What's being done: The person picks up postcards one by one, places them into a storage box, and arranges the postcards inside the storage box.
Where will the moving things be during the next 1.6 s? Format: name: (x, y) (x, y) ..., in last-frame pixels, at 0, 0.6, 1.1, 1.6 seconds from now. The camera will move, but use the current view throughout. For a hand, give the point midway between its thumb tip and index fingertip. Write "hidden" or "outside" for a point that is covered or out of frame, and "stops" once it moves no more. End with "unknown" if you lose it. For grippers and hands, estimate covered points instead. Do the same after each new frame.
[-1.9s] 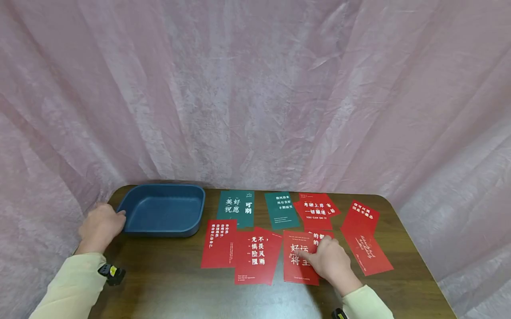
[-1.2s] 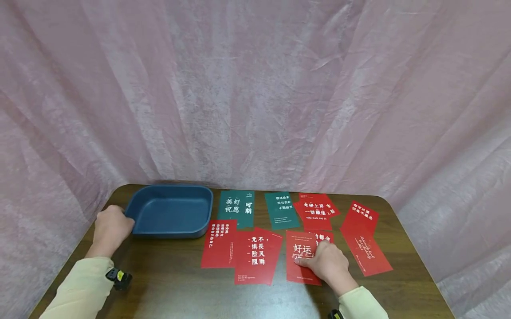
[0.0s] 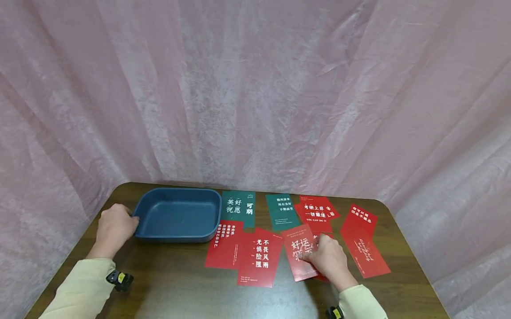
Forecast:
red postcard reading 好运将至: (303, 253) (304, 246) (299, 232) (277, 213)
right hand: (306, 251) (308, 237) (303, 224) (279, 207)

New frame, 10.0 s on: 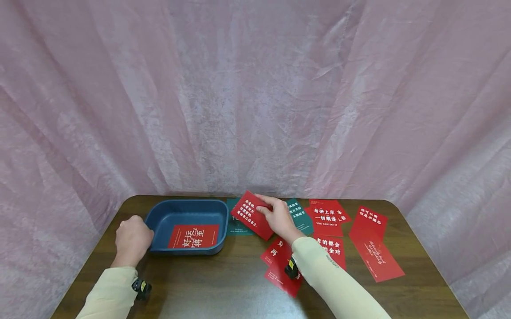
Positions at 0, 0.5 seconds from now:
red postcard with four lines of small text: (256, 216) (256, 203)

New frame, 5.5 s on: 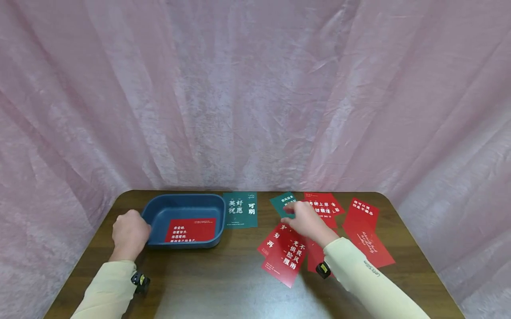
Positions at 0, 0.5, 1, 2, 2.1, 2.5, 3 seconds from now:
red postcard reading 不畏风雨 无惧险阻: (287, 260) (287, 260) (286, 257) (279, 243) (278, 243) (275, 228) (277, 207)
right hand: (280, 214) (298, 241) (294, 243) (279, 226) (278, 224) (278, 218) (284, 192)

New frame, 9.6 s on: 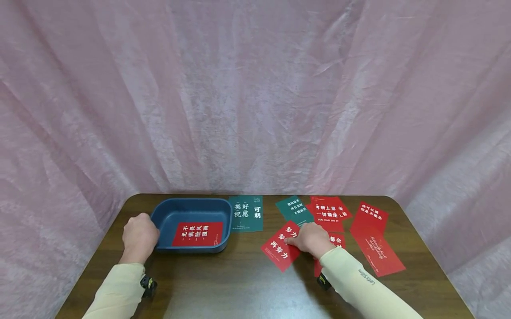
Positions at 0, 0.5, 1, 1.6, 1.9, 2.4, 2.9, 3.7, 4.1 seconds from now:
red postcard reading 努力努力再努力: (287, 246) (283, 249) (288, 252) (289, 252) (288, 252) (288, 250) (287, 243) (274, 208) (262, 193)
right hand: (293, 242) (286, 240) (287, 239) (288, 242) (287, 243) (287, 238) (283, 228) (276, 193) (267, 180)

